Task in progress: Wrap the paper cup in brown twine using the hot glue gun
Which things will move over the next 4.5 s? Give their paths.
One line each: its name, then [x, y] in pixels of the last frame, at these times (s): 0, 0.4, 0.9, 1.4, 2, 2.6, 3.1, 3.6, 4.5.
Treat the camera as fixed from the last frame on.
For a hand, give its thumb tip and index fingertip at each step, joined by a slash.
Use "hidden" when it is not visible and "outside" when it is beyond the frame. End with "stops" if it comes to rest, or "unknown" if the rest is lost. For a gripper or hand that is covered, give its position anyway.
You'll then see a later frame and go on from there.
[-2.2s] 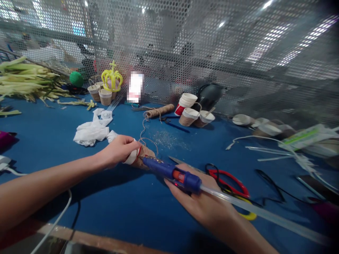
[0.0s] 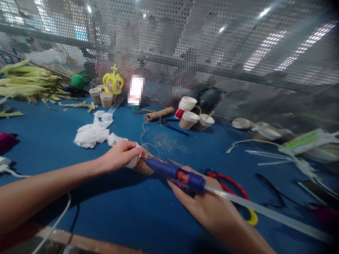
blue hot glue gun: [178, 174] [181, 170] [181, 171] [181, 169] [179, 173] [178, 174] [173, 180] [181, 171] [181, 170]
left hand: [146, 150]/[144, 159] [146, 150]/[146, 161] [146, 151]/[146, 162] [145, 151]/[145, 163] [145, 150]/[146, 160] [145, 151]/[145, 160] [144, 150]/[140, 158] [146, 152]/[149, 161] [146, 152]/[151, 161]
right hand: [171, 179]/[171, 181] [176, 174]/[171, 178] [176, 174]/[171, 178] [175, 173]/[172, 178] [175, 177]/[174, 181] [174, 178]/[172, 182] [172, 184]/[170, 190] [178, 173]/[173, 180] [177, 174]/[172, 180]

